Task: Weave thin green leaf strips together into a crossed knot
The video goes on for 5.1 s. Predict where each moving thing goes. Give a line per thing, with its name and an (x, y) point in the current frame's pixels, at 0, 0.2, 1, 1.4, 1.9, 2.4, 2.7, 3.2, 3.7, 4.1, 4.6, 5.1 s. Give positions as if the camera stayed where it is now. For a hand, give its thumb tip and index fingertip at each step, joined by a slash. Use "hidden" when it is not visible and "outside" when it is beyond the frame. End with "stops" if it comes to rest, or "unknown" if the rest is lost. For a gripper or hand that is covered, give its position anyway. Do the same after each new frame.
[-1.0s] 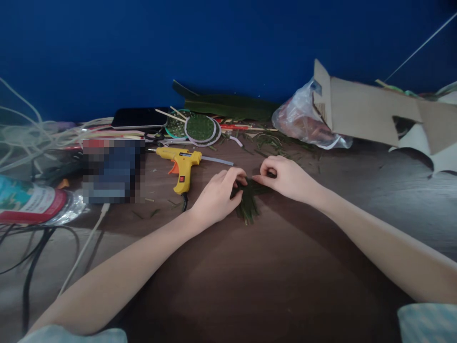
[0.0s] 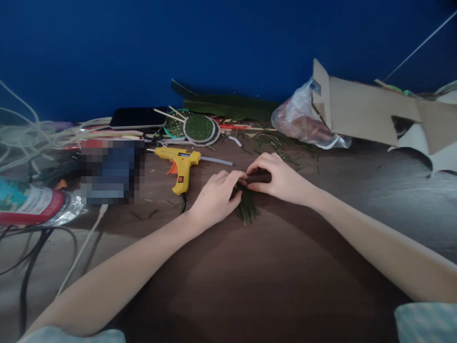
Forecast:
woven green leaf strips: (246, 192) (245, 193) (245, 192) (245, 192) (245, 193) (245, 193) (246, 193) (247, 191) (247, 191) (246, 189) (241, 184) (241, 183)
left hand: (235, 192)/(244, 182) (235, 193)/(243, 180) (236, 193)/(243, 180) (235, 193)/(243, 180) (236, 193)/(242, 180) (236, 192)/(247, 175) (237, 191)/(247, 186) (235, 191)/(243, 185) (236, 192)/(243, 186) (235, 189)/(241, 184) (230, 186)/(230, 182) (231, 187)/(230, 183)
right hand: (249, 184)/(250, 177) (248, 188)/(248, 177) (249, 188)/(249, 178) (249, 188)/(250, 177) (250, 188)/(252, 181) (251, 185)/(248, 165) (256, 172)/(252, 175) (257, 181)/(254, 183) (254, 183)/(255, 184) (254, 182)/(254, 182) (250, 185)/(253, 182) (251, 184)/(252, 182)

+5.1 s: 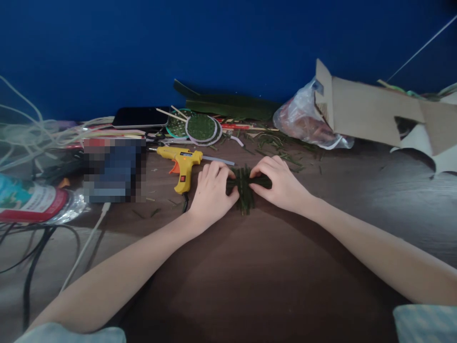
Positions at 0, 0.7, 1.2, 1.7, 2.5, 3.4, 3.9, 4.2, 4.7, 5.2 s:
right hand: (253, 183)/(254, 182) (253, 184)/(252, 180) (253, 184)/(250, 178) (253, 184)/(253, 178) (252, 183)/(249, 182) (251, 181)/(246, 181) (253, 180)/(245, 179) (253, 181)/(250, 182) stops

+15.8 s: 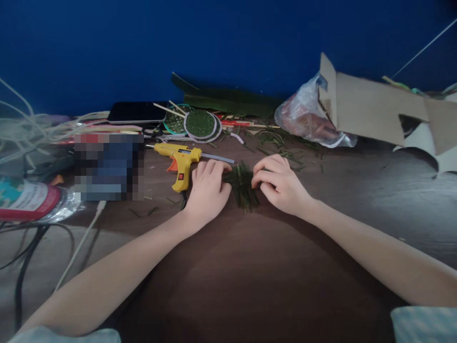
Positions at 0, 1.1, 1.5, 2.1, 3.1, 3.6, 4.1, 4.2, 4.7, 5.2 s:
left hand: (219, 184)/(229, 175) (242, 191)/(235, 166) (231, 189)/(234, 164) (230, 183)/(228, 177) (231, 184)/(231, 180) (231, 184)/(233, 179) (232, 183)/(234, 178) (232, 182)/(236, 177) (221, 173)/(232, 172) (232, 184)/(231, 178)
right hand: (263, 180)/(255, 191) (253, 182)/(244, 176) (260, 182)/(245, 178) (251, 180)/(249, 173) (251, 180)/(248, 179) (251, 180)/(248, 178) (252, 180)/(248, 179) (254, 179)/(248, 178) (259, 185)/(244, 193) (258, 179)/(250, 179)

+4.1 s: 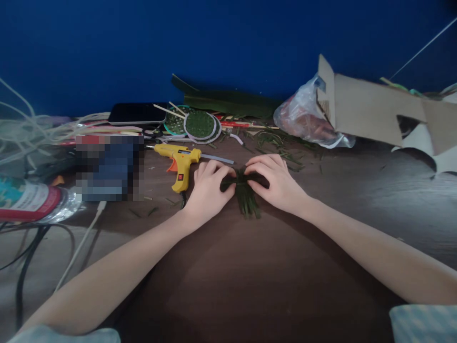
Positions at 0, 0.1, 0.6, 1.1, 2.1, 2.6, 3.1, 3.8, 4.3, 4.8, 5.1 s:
left hand: (231, 183)/(234, 178) (231, 183)/(235, 178) (220, 173)/(231, 173) (231, 184)/(230, 178) (236, 188)/(232, 180) (234, 187)/(230, 180) (235, 188)/(229, 182) (221, 174)/(228, 175) (225, 182)/(232, 177) (220, 185)/(237, 174) (222, 181)/(232, 175)
right hand: (251, 180)/(247, 179) (253, 179)/(248, 179) (258, 185)/(243, 193) (257, 180)/(249, 180) (247, 187)/(243, 183) (247, 187)/(244, 183) (248, 186)/(246, 182) (252, 189)/(242, 194) (254, 187)/(244, 193) (251, 191)/(243, 184) (250, 194)/(240, 182)

